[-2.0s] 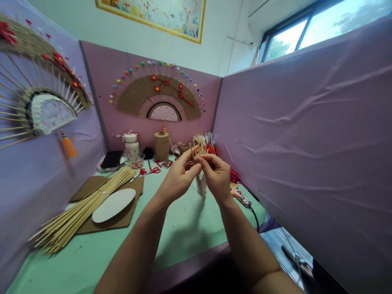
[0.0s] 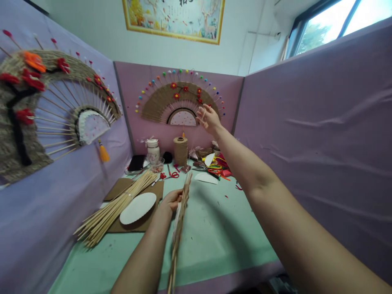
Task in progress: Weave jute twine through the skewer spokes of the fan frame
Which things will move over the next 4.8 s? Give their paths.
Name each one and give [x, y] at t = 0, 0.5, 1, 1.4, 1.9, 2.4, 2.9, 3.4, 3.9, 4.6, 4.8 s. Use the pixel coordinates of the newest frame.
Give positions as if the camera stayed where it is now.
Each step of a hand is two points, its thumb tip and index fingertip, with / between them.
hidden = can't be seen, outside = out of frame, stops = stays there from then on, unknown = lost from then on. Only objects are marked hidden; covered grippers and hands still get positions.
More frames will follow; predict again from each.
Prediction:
unfinished skewer fan frame: [184, 220] [190, 232] [192, 216] [189, 209] [190, 213] [191, 214] [189, 210] [189, 212] [192, 217] [192, 224] [193, 221]
loose strand of jute twine: [194, 147] [201, 177] [208, 206] [206, 200] [188, 170] [200, 183] [204, 187] [205, 176] [205, 175] [205, 172] [201, 169]
right hand: [201, 108]/[203, 106] [212, 134]/[211, 135] [192, 149]/[190, 146] [184, 135]/[185, 138] [205, 108]/[204, 113] [194, 153]/[194, 153] [186, 145]/[189, 148] [173, 136]/[175, 137] unknown

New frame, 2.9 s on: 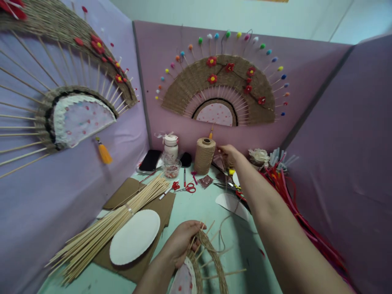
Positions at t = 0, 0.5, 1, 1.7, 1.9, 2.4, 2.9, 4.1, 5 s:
unfinished skewer fan frame: [201, 266] [200, 270] [204, 282] [202, 293] [204, 290] [203, 275] [201, 268] [201, 273] [201, 280]
loose strand of jute twine: [227, 214] [232, 205] [236, 211] [246, 228] [236, 218] [222, 213] [221, 210] [219, 216] [221, 216]
right hand: [212, 149]/[215, 152] [197, 136]/[199, 137] unknown

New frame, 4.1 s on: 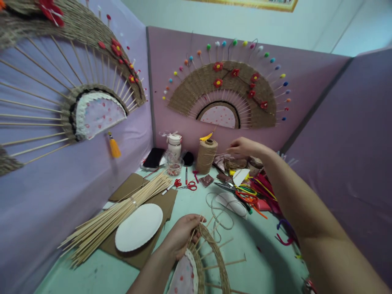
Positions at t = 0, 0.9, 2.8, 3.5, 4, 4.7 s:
unfinished skewer fan frame: [201, 263] [200, 272] [200, 270] [199, 266] outside outside
spool of jute twine: [206, 156] [206, 156] [206, 156] [204, 158] [220, 168] [200, 187]
left hand: [205, 215]/[204, 221] [199, 219]/[199, 226] [198, 224]/[199, 228] [198, 226]/[198, 221] [188, 201]/[179, 191] [173, 195]/[176, 187]
right hand: [226, 152]/[231, 155] [236, 156]/[233, 158] unknown

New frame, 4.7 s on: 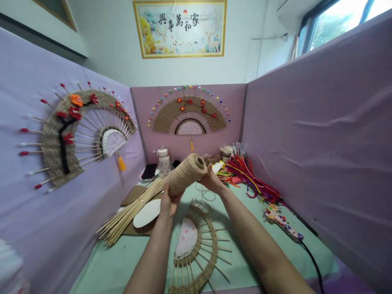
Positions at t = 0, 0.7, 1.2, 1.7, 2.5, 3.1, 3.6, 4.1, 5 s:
spool of jute twine: [185, 174] [176, 178] [194, 191] [197, 195] [188, 188] [192, 189] [185, 182] [180, 178] [187, 185]
loose strand of jute twine: [212, 193] [214, 191] [221, 199] [221, 189] [218, 199] [227, 198] [223, 196] [207, 201] [219, 204]
left hand: [168, 182]/[170, 179] [162, 183]/[162, 180] [174, 184]/[177, 180] [179, 185]/[180, 180] [166, 183]/[169, 179] [170, 183]/[176, 179] [162, 183]/[165, 178] [160, 185]/[164, 180] [167, 182]/[168, 179]

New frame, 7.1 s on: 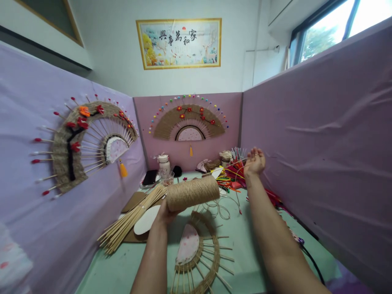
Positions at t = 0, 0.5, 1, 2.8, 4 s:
spool of jute twine: [192, 194] [174, 181] [190, 186] [182, 183] hidden
loose strand of jute twine: [222, 206] [218, 205] [212, 203] [218, 199] [220, 207]
left hand: [172, 191]/[176, 187] [164, 192]/[167, 184] [178, 190]/[180, 185] [173, 188]/[175, 183] unknown

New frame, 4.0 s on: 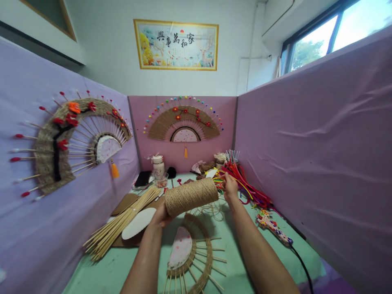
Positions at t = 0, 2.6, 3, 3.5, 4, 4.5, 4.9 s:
spool of jute twine: hidden [187, 187] [179, 184] [181, 184] [183, 192] [172, 186] [172, 187]
loose strand of jute twine: [214, 209] [219, 200] [221, 203] [220, 201] [213, 205] stops
right hand: [226, 170]/[224, 177] [190, 203]/[186, 195] [190, 196]/[186, 191] [186, 196]/[186, 200] [228, 171]/[228, 177] [253, 176]/[248, 177] [225, 185]/[233, 183]

